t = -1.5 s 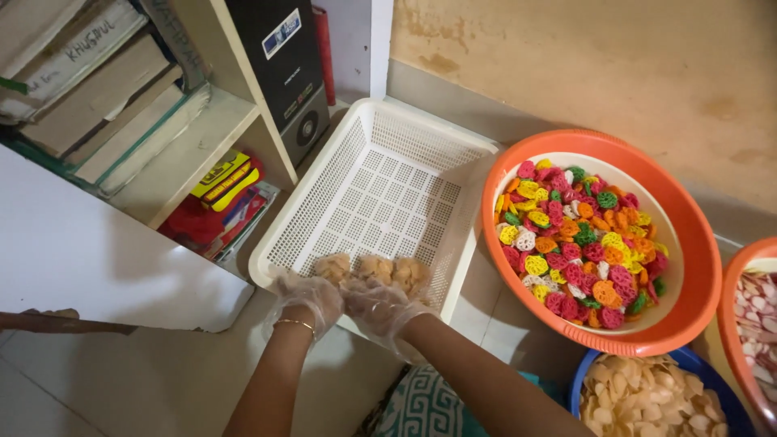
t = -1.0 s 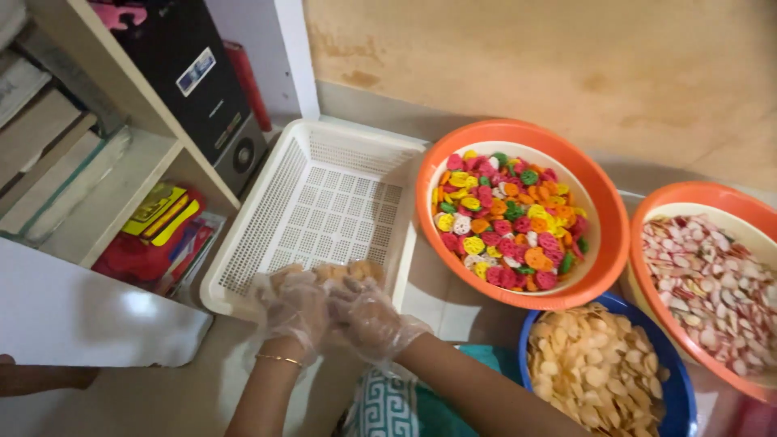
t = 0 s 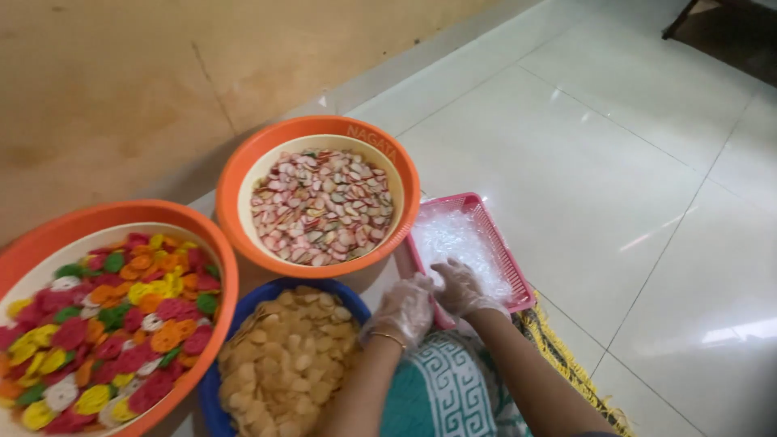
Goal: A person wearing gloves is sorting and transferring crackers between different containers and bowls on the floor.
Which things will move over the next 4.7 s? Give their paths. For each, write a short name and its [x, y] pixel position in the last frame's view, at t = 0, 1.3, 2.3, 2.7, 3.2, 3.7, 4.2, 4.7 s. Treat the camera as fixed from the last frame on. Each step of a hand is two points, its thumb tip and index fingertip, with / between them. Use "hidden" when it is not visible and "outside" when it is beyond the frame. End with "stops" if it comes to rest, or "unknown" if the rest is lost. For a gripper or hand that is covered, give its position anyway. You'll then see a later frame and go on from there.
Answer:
clear plastic bag: hidden [470, 257] [391, 264] [289, 309] [203, 340] [256, 343] [257, 328] [241, 351]
left hand: [432, 297]/[431, 287] [459, 262]/[453, 262] [371, 274]/[381, 273] [288, 341]/[293, 331] [206, 387]/[195, 372] [228, 386]/[224, 362] [243, 362]/[227, 364] [249, 367]/[250, 365]
right hand: [432, 289]/[430, 266] [492, 268]/[496, 249] [403, 297]/[398, 306] [305, 347]/[298, 364] [261, 384]/[259, 363] [272, 366]/[264, 344] [307, 338]/[305, 336] [254, 378]/[282, 366]

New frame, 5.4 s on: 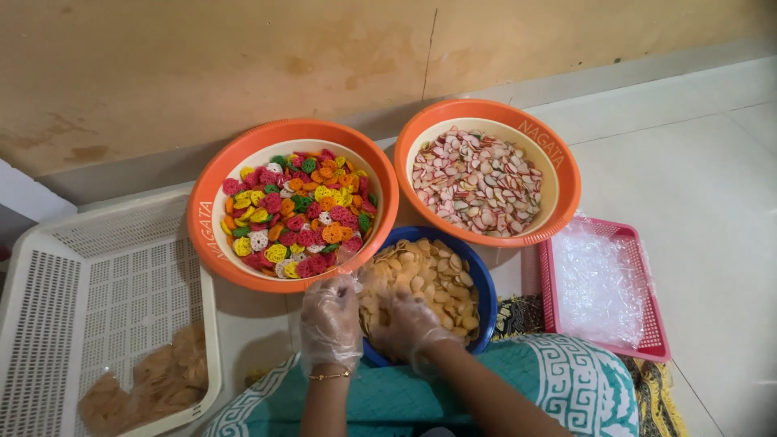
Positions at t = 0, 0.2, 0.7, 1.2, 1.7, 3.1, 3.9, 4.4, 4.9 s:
clear plastic bag: [365, 279] [364, 279] [380, 286] [381, 284] [381, 281] [402, 273] [400, 273] [392, 274] [376, 279]
left hand: [346, 287]/[353, 294] [347, 285]/[350, 286] [367, 278]/[366, 279] [366, 278]/[368, 277] [370, 278]/[369, 277] [396, 274]/[399, 285] [399, 272]/[401, 280] [355, 263]/[373, 268] [332, 260]/[357, 259]
right hand: [371, 330]/[380, 289] [374, 331]/[383, 301] [387, 342]/[389, 340] [397, 350]/[402, 336] [411, 337]/[411, 334] [409, 260]/[408, 247] [413, 270]/[409, 261] [406, 256]/[403, 250] [411, 255]/[419, 246]

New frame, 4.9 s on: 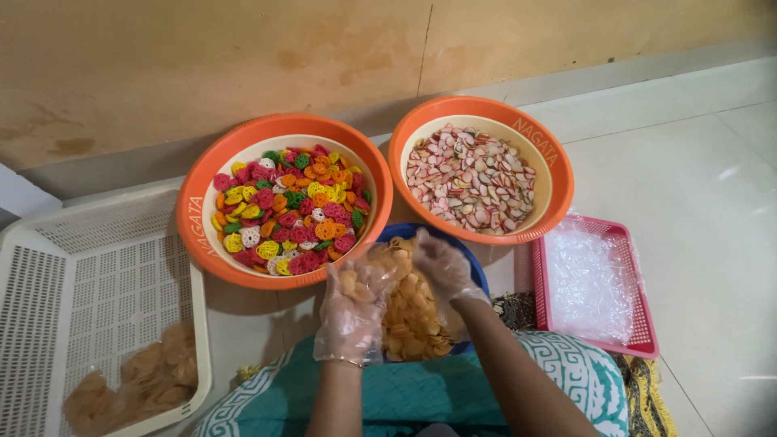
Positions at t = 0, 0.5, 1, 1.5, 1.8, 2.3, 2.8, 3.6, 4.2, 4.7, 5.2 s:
clear plastic bag: [370, 277] [354, 282] [354, 286] [355, 286] [366, 283] [380, 284] [382, 287] [384, 286] [389, 285] [376, 272] [373, 278]
left hand: [326, 257]/[351, 256] [315, 264]/[342, 264] [317, 273]/[343, 269] [318, 275]/[340, 272] [330, 275]/[349, 270] [346, 276]/[364, 275] [351, 278]/[370, 275] [351, 283]/[377, 270] [361, 286]/[388, 275] [364, 291]/[378, 261] [371, 289]/[376, 269]
right hand: [406, 252]/[414, 243] [377, 329]/[393, 304] [404, 307]/[404, 302] [422, 282]/[416, 276] [431, 247]/[433, 241] [400, 255]/[421, 269] [399, 254]/[404, 267] [405, 249]/[392, 248] [398, 235]/[391, 232] [388, 348]/[396, 309] [411, 318]/[405, 318]

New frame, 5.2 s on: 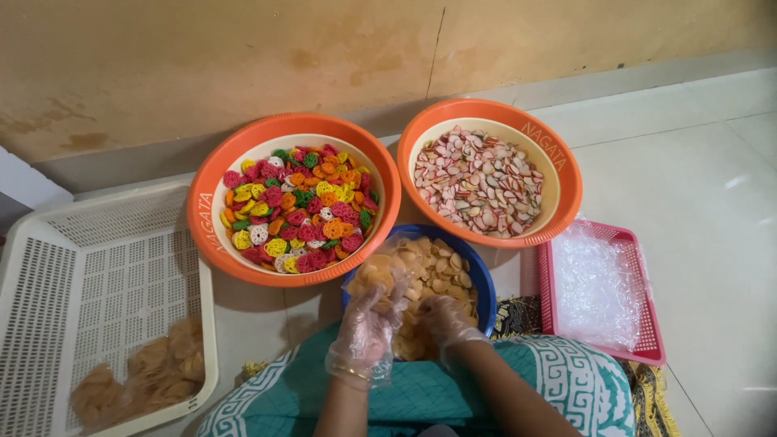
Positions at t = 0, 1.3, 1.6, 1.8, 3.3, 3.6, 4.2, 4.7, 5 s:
clear plastic bag: [381, 277] [398, 283] [405, 286] [403, 281] [378, 275] [375, 274] [382, 274] [389, 272] [391, 270]
left hand: [379, 287]/[384, 268] [383, 281]/[398, 272] [384, 276]/[400, 281] [376, 276]/[396, 282] [349, 265]/[384, 253] [341, 267]/[377, 256] [350, 262]/[383, 255] [357, 268]/[388, 264] [359, 266]/[392, 262]
right hand: [418, 318]/[411, 317] [425, 226]/[426, 220] [408, 231]/[409, 220] [404, 235]/[409, 226] [414, 271]/[412, 262] [388, 340]/[388, 274] [439, 236]/[441, 229] [411, 244]/[405, 245] [409, 238]/[405, 237]

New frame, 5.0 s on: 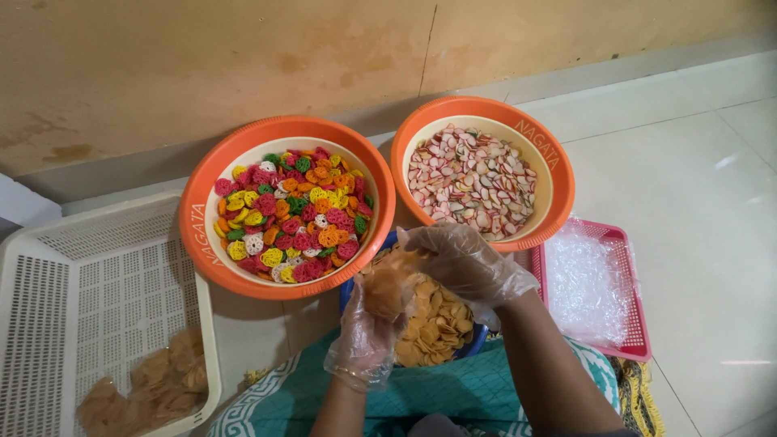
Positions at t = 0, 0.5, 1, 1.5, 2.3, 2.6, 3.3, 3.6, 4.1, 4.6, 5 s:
left hand: [356, 282]/[389, 274] [364, 282]/[396, 273] [366, 283]/[390, 271] [345, 268]/[394, 255] [364, 281]/[375, 262] [359, 280]/[384, 265] [361, 280]/[387, 269] [362, 281]/[383, 272] [354, 283]/[380, 267] [349, 284]/[377, 264] [351, 285]/[374, 263]
right hand: [405, 259]/[402, 258] [408, 255]/[401, 246] [415, 271]/[415, 280] [397, 298]/[392, 275] [406, 321]/[411, 326] [421, 296]/[421, 295] [415, 273]/[412, 261] [410, 277]/[409, 262] [440, 236]/[443, 245] [376, 347]/[382, 317] [400, 323]/[402, 319]

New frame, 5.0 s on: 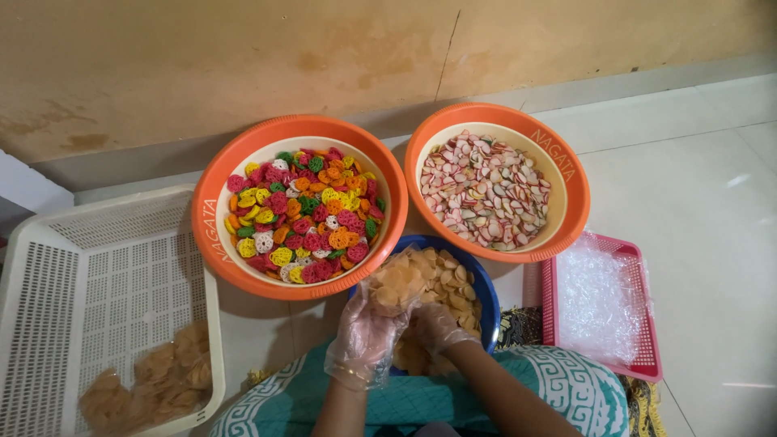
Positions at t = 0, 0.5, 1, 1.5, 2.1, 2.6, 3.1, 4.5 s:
left hand: [362, 288]/[385, 267] [362, 285]/[389, 267] [368, 285]/[391, 283] [372, 285]/[394, 269] [358, 286]/[383, 265] [358, 284]/[381, 265] [359, 284]/[381, 266] [365, 282]/[388, 271]
right hand: [407, 328]/[409, 325] [433, 288]/[426, 290] [430, 255]/[429, 253] [407, 266]/[395, 265] [418, 243]/[416, 246] [400, 329]/[401, 314] [397, 334]/[394, 324] [414, 266]/[419, 271]

